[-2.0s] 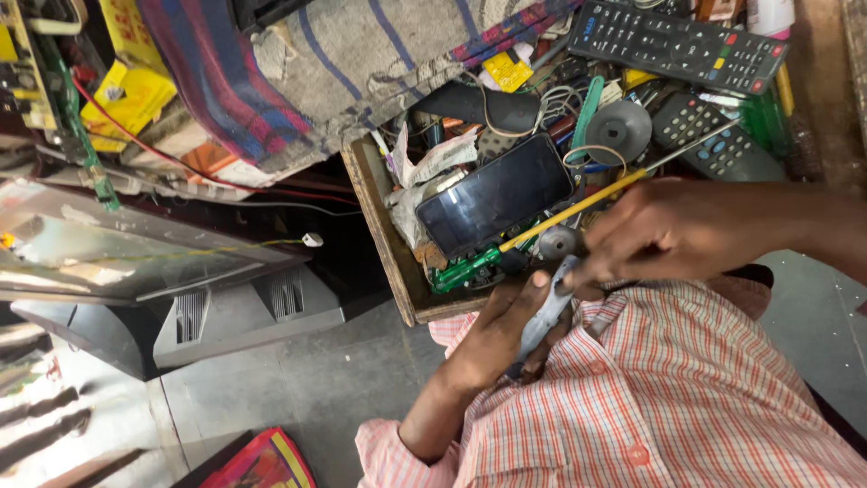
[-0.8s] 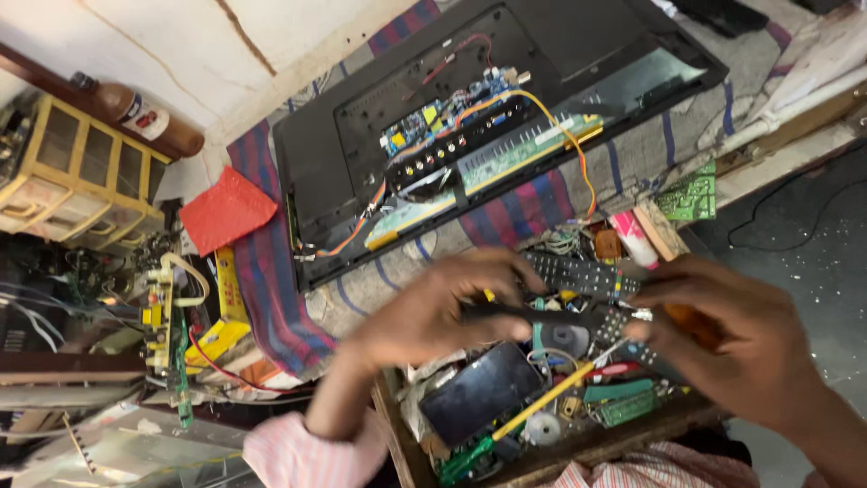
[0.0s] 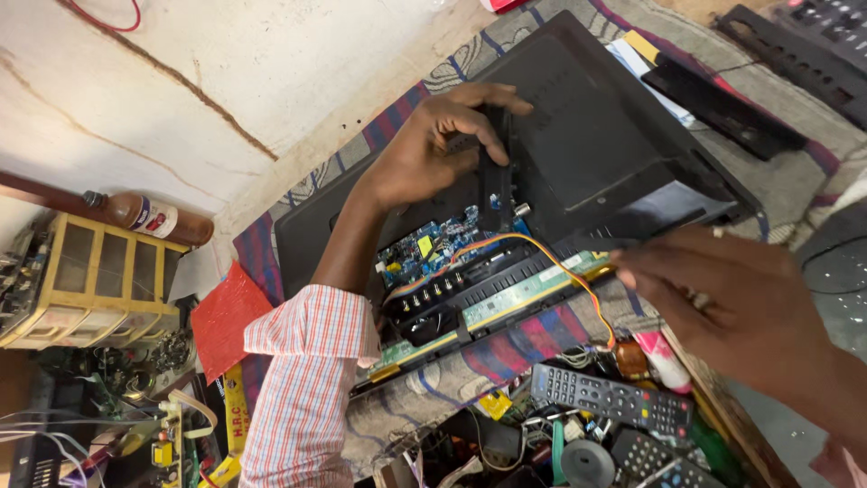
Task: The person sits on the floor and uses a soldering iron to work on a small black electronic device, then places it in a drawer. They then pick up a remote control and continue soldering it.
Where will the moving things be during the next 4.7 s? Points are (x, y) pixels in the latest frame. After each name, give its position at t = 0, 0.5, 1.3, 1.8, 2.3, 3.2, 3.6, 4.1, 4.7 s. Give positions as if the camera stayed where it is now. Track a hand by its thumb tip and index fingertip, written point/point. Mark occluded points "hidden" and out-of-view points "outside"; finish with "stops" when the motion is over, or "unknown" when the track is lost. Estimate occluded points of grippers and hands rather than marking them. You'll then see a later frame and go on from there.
black plastic strip: (496, 165) (520, 189) (530, 189) (520, 194) (515, 181) (514, 191) (511, 186) (508, 177) (508, 179)
left hand: (474, 168)/(499, 167) (496, 172)/(514, 161) (517, 158)/(521, 144) (497, 164)/(511, 152) (485, 175)/(499, 166) (481, 171)/(501, 161) (482, 165)/(506, 151) (470, 157)/(488, 96) (472, 130)/(499, 102)
right hand: (644, 289)/(628, 269) (552, 239)/(548, 211) (541, 243)/(543, 215) (540, 240)/(526, 214) (565, 226)/(539, 192) (549, 224)/(540, 193) (551, 221)/(537, 196) (546, 222)/(539, 197) (527, 229)/(535, 207)

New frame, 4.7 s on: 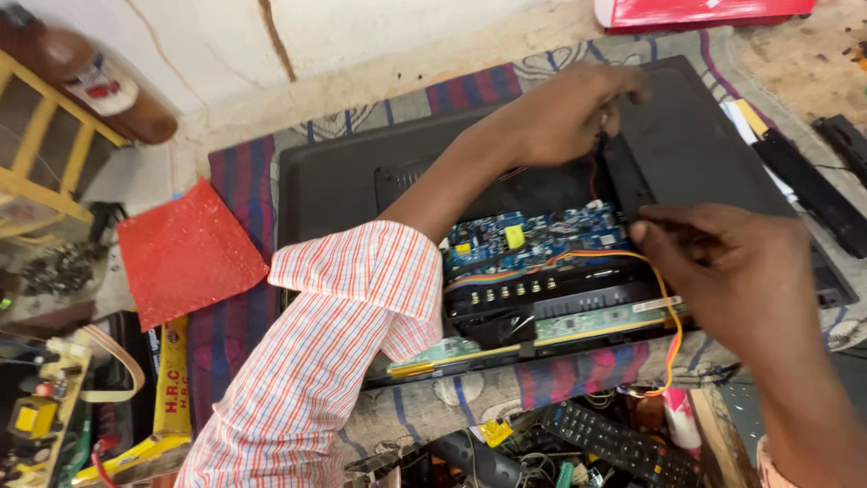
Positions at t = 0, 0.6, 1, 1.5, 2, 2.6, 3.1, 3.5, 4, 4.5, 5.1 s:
black plastic strip: (626, 176) (641, 179) (643, 170) (651, 162) (649, 156) (638, 167) (628, 175) (648, 181) (663, 190) (657, 181) (768, 237)
left hand: (593, 111)/(642, 91) (608, 132)/(613, 130) (611, 122)/(621, 119) (619, 110)/(630, 73) (622, 102)/(621, 83) (612, 107)/(617, 98) (598, 135)/(608, 121) (616, 132)/(624, 124) (633, 136)/(644, 128) (630, 125)/(644, 118) (717, 222)/(698, 200)
right hand: (644, 234)/(655, 214) (680, 236)/(670, 211) (673, 240)/(676, 187) (681, 225)/(698, 186) (679, 225)/(695, 186) (667, 239)/(677, 195) (648, 256)/(654, 213) (665, 260)/(683, 209) (677, 262)/(696, 176) (689, 255)/(692, 199) (800, 281)/(840, 256)

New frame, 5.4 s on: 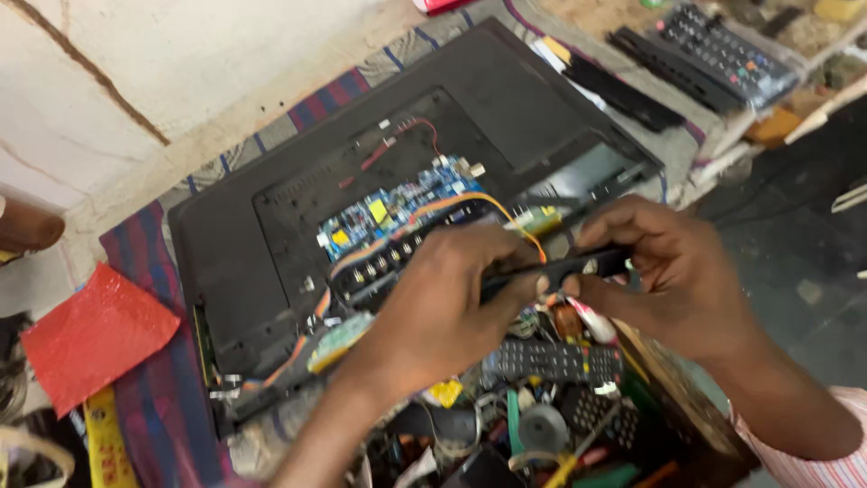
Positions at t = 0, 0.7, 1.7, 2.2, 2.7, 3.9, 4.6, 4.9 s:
black plastic strip: (558, 275) (557, 436) (551, 454) (538, 399) (526, 401) stops
left hand: (540, 287)/(527, 276) (550, 456)/(546, 446) (562, 463)/(557, 443) (528, 427)/(522, 413) (523, 418)/(516, 408) stops
right hand: (578, 288)/(589, 251) (591, 433)/(562, 402) (594, 440)/(563, 416) (866, 50)/(805, 61) unknown

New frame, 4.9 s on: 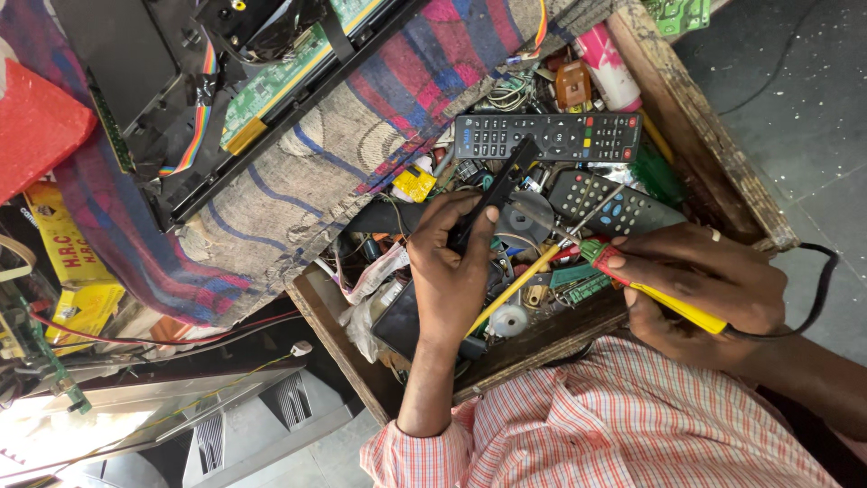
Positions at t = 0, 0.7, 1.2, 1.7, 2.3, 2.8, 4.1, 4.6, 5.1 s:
black plastic strip: (497, 191) (497, 194) (497, 195) (497, 195) (498, 197) (500, 195) (499, 198) (474, 184) (479, 193)
yellow and red soldering iron: (648, 285) (644, 284) (645, 283) (645, 280) (647, 283) (647, 282) (644, 284) (626, 294) (639, 291)
left hand: (492, 211)/(485, 201) (492, 213)/(487, 203) (493, 213)/(487, 205) (492, 215)/(486, 202) (495, 217)/(488, 201) (496, 218)/(488, 203) (495, 217)/(487, 205) (473, 208)/(466, 197) (469, 211)/(459, 200)
right hand: (625, 287)/(613, 255) (627, 285)/(611, 259) (625, 286)/(611, 258) (624, 286)/(608, 252) (619, 285)/(607, 253) (619, 284)/(607, 252) (621, 283)/(606, 258) (612, 287)/(595, 266) (622, 294)/(612, 264)

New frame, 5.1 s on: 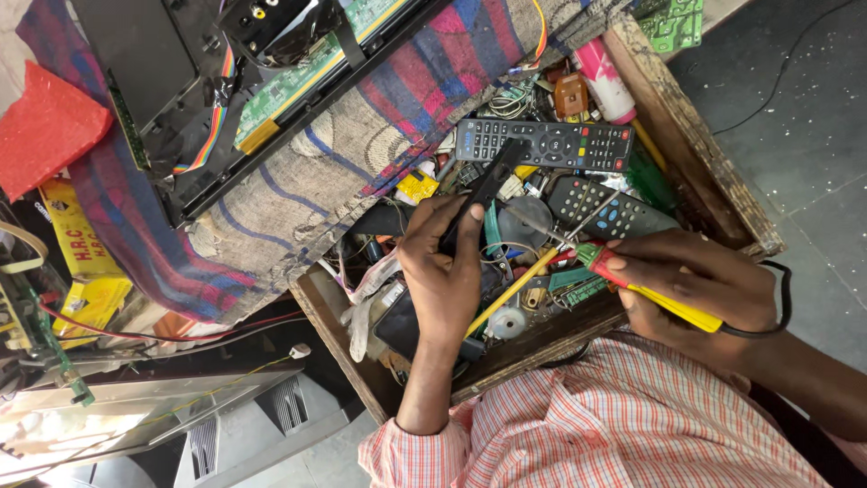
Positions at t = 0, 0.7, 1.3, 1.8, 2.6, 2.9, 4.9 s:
black plastic strip: (486, 191) (496, 190) (496, 191) (495, 191) (493, 194) (493, 194) (535, 181)
yellow and red soldering iron: (642, 287) (634, 283) (622, 283) (620, 284) (616, 284) (615, 283) (725, 233)
left hand: (477, 209)/(467, 198) (486, 211)/(479, 201) (485, 210)/(478, 200) (484, 208)/(477, 199) (484, 209)/(477, 200) (484, 209)/(476, 199) (528, 199)/(519, 191)
right hand: (625, 291)/(616, 260) (612, 281)/(597, 257) (611, 276)/(587, 259) (611, 277)/(585, 261) (606, 283)/(579, 265) (605, 280)/(579, 265) (709, 252)/(707, 224)

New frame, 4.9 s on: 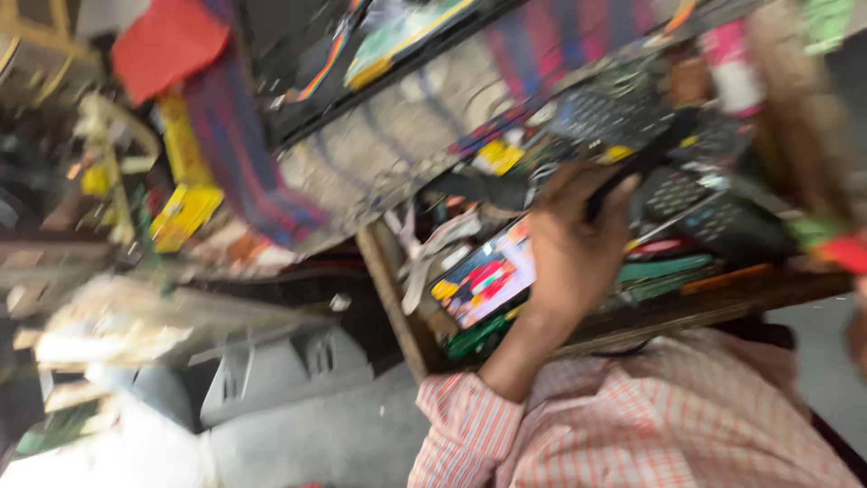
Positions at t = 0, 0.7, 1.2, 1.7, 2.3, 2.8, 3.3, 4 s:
yellow and red soldering iron: (843, 249) (818, 262) (812, 264) (815, 259) (827, 257) (831, 261) (834, 259) (822, 262)
right hand: (818, 268)/(819, 237) (789, 262)/(795, 220) (788, 262)/(788, 223) (791, 258)/(795, 219) (809, 253)/(812, 216) (809, 253)/(809, 217) (813, 252)/(810, 216) (796, 262)/(798, 217)

